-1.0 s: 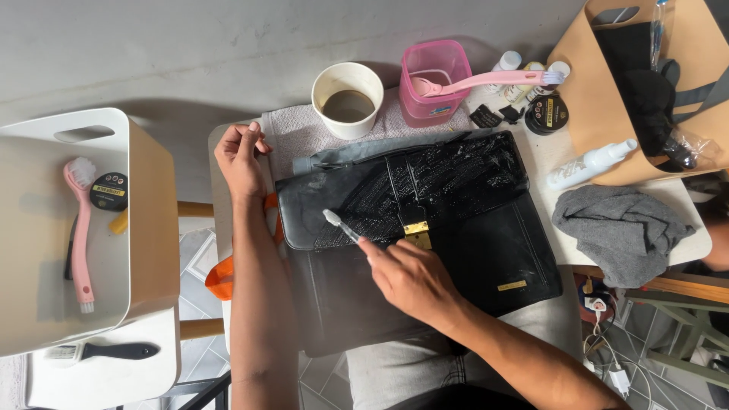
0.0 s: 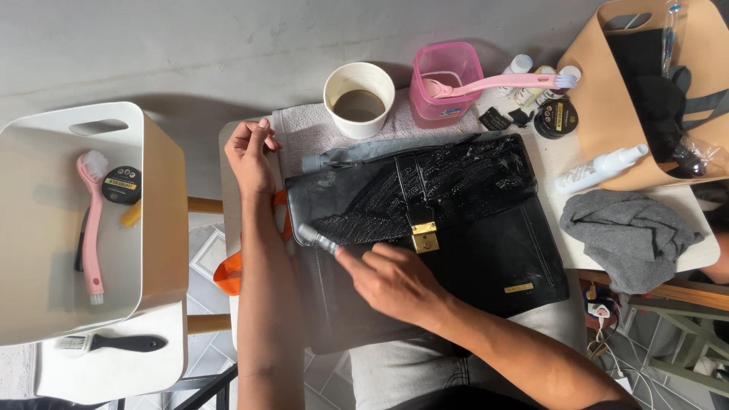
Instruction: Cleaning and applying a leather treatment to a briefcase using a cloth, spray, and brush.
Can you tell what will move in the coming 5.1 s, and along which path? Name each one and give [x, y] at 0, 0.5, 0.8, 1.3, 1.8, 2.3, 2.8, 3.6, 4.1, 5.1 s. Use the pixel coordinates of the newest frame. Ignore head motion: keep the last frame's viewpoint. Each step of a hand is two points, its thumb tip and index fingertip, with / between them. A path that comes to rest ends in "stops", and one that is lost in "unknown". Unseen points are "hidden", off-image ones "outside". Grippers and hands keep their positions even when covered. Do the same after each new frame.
clear toothbrush: [341, 251] [330, 258] [339, 228] [331, 230] [326, 232] [322, 222] [326, 206] [336, 202] [349, 193] [455, 201]
right hand: [358, 269]/[335, 249] [351, 264]/[326, 244] [353, 252]/[329, 230] [346, 252]/[322, 231] [340, 243]/[319, 227] [339, 222]/[313, 208] [341, 213]/[318, 198] [351, 207]/[328, 195] [360, 211]/[334, 203] [586, 167]/[655, 133]

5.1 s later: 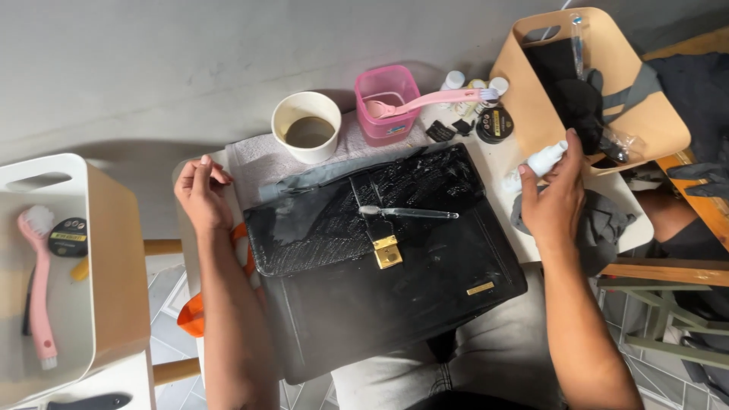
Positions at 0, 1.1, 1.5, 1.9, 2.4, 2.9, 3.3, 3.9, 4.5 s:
clear toothbrush: [409, 212] [409, 212] [409, 212] [409, 212] [409, 212] [409, 212] [409, 212] [404, 214] [338, 242]
white spray bottle: [539, 164] [353, 208] [362, 206] [342, 216] [420, 175] [524, 161] [527, 167] stops
right hand: [522, 168]/[573, 133] [347, 215]/[316, 186] [357, 208]/[328, 177] [337, 221]/[306, 193] [415, 186]/[417, 144] [513, 166]/[548, 134] [514, 181]/[580, 137] [425, 222]/[421, 210] [356, 248]/[342, 235]

